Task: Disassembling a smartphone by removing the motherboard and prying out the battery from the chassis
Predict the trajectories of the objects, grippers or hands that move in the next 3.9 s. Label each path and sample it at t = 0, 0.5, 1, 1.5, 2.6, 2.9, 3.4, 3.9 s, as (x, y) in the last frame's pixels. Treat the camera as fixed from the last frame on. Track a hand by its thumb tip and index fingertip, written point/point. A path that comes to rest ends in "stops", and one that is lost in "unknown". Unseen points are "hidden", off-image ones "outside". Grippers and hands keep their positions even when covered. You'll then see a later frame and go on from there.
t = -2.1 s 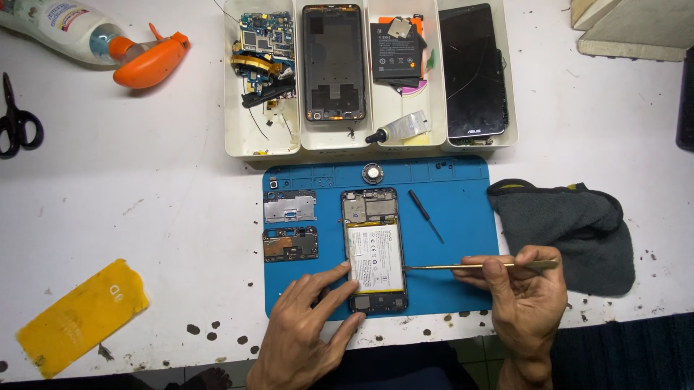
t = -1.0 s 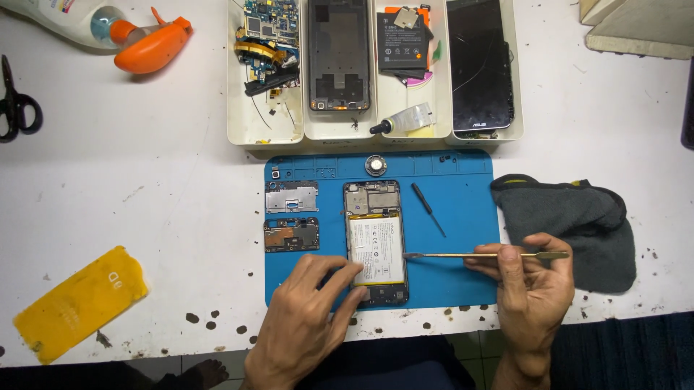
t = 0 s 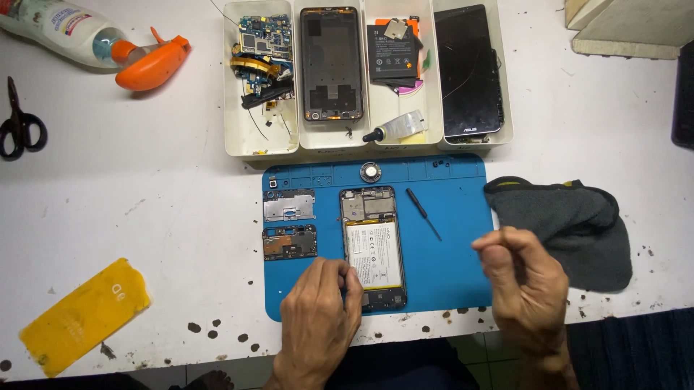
thin metal pry tool: (445, 233) (398, 197) (502, 226) (491, 269) (486, 270) (482, 266) (483, 302) (490, 306)
left hand: (357, 276)/(345, 279) (353, 276)/(346, 281) (359, 284)/(347, 272) (347, 305)/(378, 264) (347, 281)/(403, 261) (347, 290)/(403, 268) (349, 294)/(399, 268) (351, 301)/(393, 270)
right hand: (489, 252)/(475, 251) (399, 214)/(396, 229) (522, 219)/(490, 227) (525, 261)/(511, 258) (515, 265)/(494, 269) (507, 258)/(495, 254) (505, 296)/(506, 293) (524, 306)/(522, 298)

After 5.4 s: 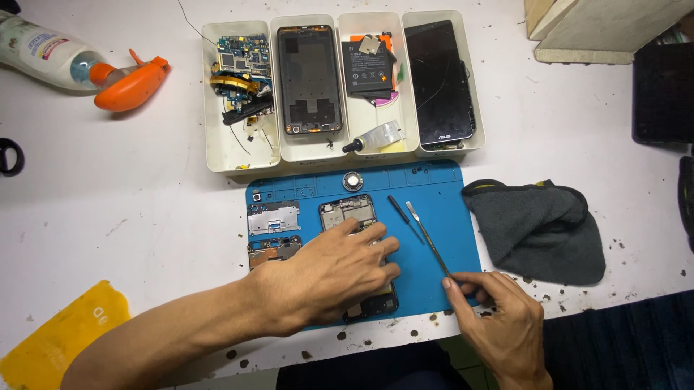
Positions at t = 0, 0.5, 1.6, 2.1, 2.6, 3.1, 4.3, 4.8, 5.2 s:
silver phone battery with yellow edges: (368, 266) (365, 268) (357, 263) (355, 262) (356, 262) (356, 267) (367, 278) (367, 241) (366, 223)
left hand: (359, 297)/(387, 271) (357, 295)/(385, 272) (351, 311)/(341, 271) (346, 312)/(345, 286) (350, 305)/(346, 284) (350, 313)/(344, 291) (345, 316)/(324, 282) (335, 253)/(346, 213) (342, 227)/(348, 201)
right hand: (449, 282)/(452, 278) (387, 305)/(404, 275) (382, 298)/(389, 280) (385, 296)/(387, 281) (387, 294)/(389, 279) (383, 302)/(388, 285) (389, 307)/(405, 269) (394, 269)/(395, 243) (370, 224)/(352, 194)

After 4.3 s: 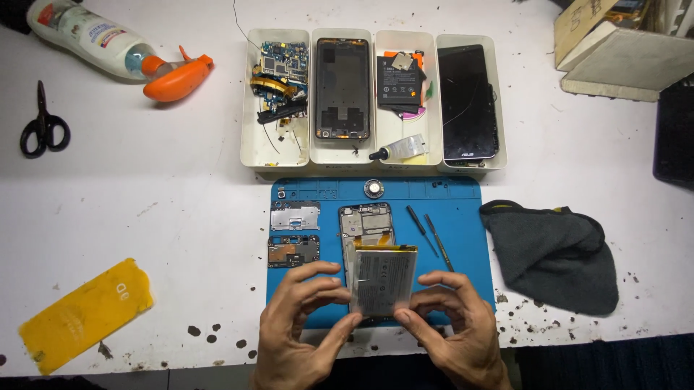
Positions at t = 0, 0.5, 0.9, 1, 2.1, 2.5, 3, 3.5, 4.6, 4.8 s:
silver phone battery with yellow edges: (383, 282) (390, 241) (390, 224) (387, 225) (377, 236) (380, 235) (383, 218) (357, 223) (375, 237) (373, 242)
left hand: (358, 316)/(342, 281) (360, 251)/(372, 216) (368, 228)/(375, 205) (366, 227)/(372, 204) (353, 226)/(369, 225) (350, 226)/(369, 224) (355, 224)/(353, 207) (352, 226)/(364, 241) (349, 222)/(364, 234) (351, 225)/(372, 223)
right hand: (399, 313)/(418, 278) (412, 274)/(415, 249) (393, 228)/(376, 199) (388, 226)/(372, 198) (380, 238)/(368, 220) (386, 234)/(371, 218) (387, 232)/(390, 223) (378, 239)/(382, 214) (388, 235)/(368, 220) (387, 239)/(365, 222)

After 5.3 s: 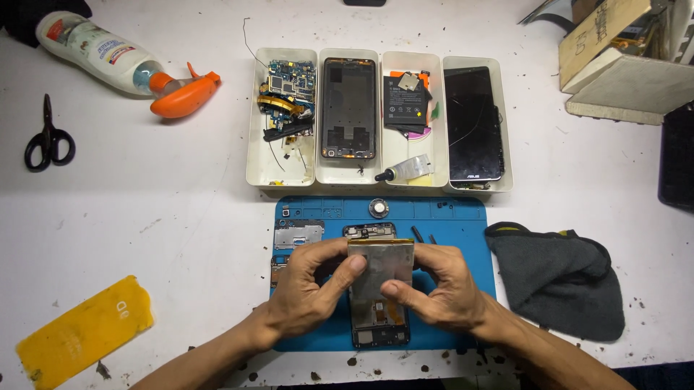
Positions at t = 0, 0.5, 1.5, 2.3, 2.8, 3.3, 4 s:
silver phone battery with yellow edges: (381, 272) (379, 269) (374, 264) stops
left hand: (363, 261)/(376, 259) (369, 266)/(377, 249) (329, 229)/(366, 240) (339, 239)/(357, 243) (340, 238)/(356, 243) (339, 238)/(356, 243) (353, 254)/(363, 241)
right hand: (385, 284)/(379, 258) (383, 275)/(368, 252) (409, 245)/(381, 259) (405, 245)/(406, 270) (405, 246)/(402, 271) (405, 246)/(401, 272) (404, 247)/(406, 272)

